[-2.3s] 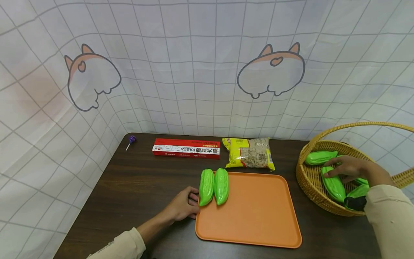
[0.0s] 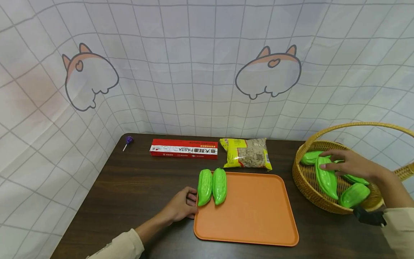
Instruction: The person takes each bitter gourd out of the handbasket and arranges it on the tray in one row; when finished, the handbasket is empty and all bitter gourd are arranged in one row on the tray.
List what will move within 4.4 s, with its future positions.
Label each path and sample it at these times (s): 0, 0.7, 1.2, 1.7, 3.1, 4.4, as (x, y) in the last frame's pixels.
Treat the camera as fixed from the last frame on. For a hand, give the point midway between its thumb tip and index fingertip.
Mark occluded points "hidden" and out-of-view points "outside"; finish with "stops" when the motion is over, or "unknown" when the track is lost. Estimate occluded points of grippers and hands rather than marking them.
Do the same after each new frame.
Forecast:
green bitter gourd: (326, 178) (320, 185) (313, 188) (307, 191) (282, 192) (256, 194)
right hand: (315, 160) (309, 165) (301, 168) (295, 171) (271, 174) (249, 177)

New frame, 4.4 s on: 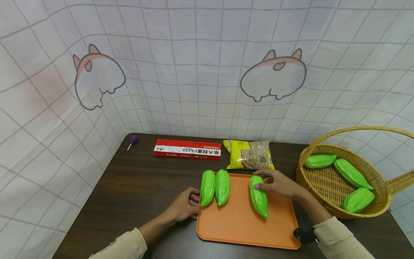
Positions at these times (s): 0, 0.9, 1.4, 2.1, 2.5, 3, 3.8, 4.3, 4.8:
green bitter gourd: (259, 196) (245, 193) (238, 190) stops
right hand: (252, 178) (240, 174) (235, 173) (235, 174) (234, 174) (239, 172) (258, 173) (278, 175) (303, 172)

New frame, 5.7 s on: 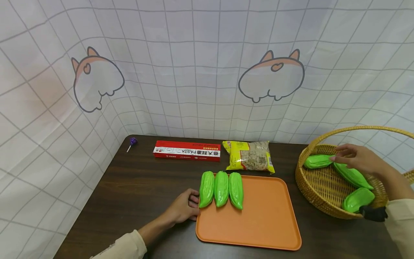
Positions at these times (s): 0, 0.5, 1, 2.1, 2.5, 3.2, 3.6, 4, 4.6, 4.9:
green bitter gourd: (352, 175) (352, 175) (352, 175) (347, 176) (348, 175) (351, 174) (350, 170) (346, 168) (341, 169) (340, 171)
right hand: (327, 153) (333, 155) (333, 160) (329, 166) (329, 166) (331, 163) (330, 159) (325, 157) (321, 157) (321, 159)

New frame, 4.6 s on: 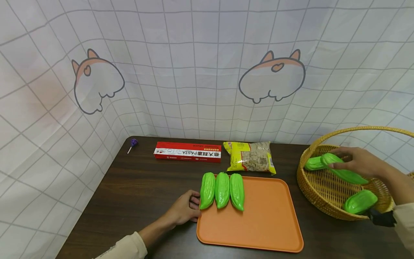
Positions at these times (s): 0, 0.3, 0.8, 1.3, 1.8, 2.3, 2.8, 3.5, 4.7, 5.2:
green bitter gourd: (343, 170) (342, 172) (339, 178) (336, 182) (326, 189) (314, 193) (302, 197) (289, 204) (275, 207) (273, 206)
right hand: (323, 158) (322, 160) (319, 164) (316, 168) (309, 172) (298, 176) (287, 179) (274, 185) (262, 186) (263, 186)

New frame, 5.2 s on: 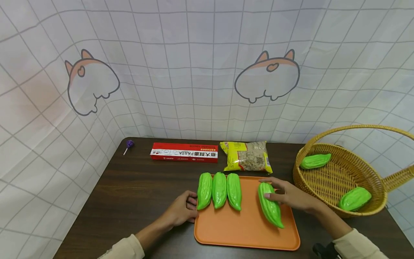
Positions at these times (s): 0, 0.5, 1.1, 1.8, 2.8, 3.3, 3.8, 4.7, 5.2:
green bitter gourd: (270, 205) (266, 203) (263, 199) (259, 198) (252, 193) (249, 191) stops
right hand: (260, 185) (258, 184) (257, 180) (254, 181) (248, 176) (246, 176) (246, 176) (248, 175) (254, 173)

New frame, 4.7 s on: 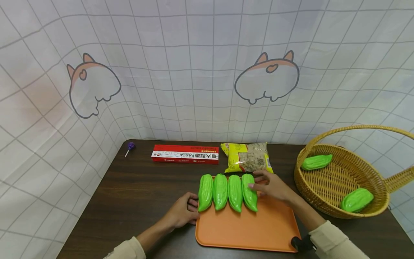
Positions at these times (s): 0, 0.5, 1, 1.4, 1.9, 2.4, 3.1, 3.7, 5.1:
green bitter gourd: (316, 163) (316, 163) (316, 163) (316, 163) (316, 163) (316, 163) (316, 163) (315, 164) (320, 171)
right hand: (249, 176) (255, 174) (266, 173) (276, 173) (295, 169) (310, 159) (307, 154) (304, 155) (310, 162)

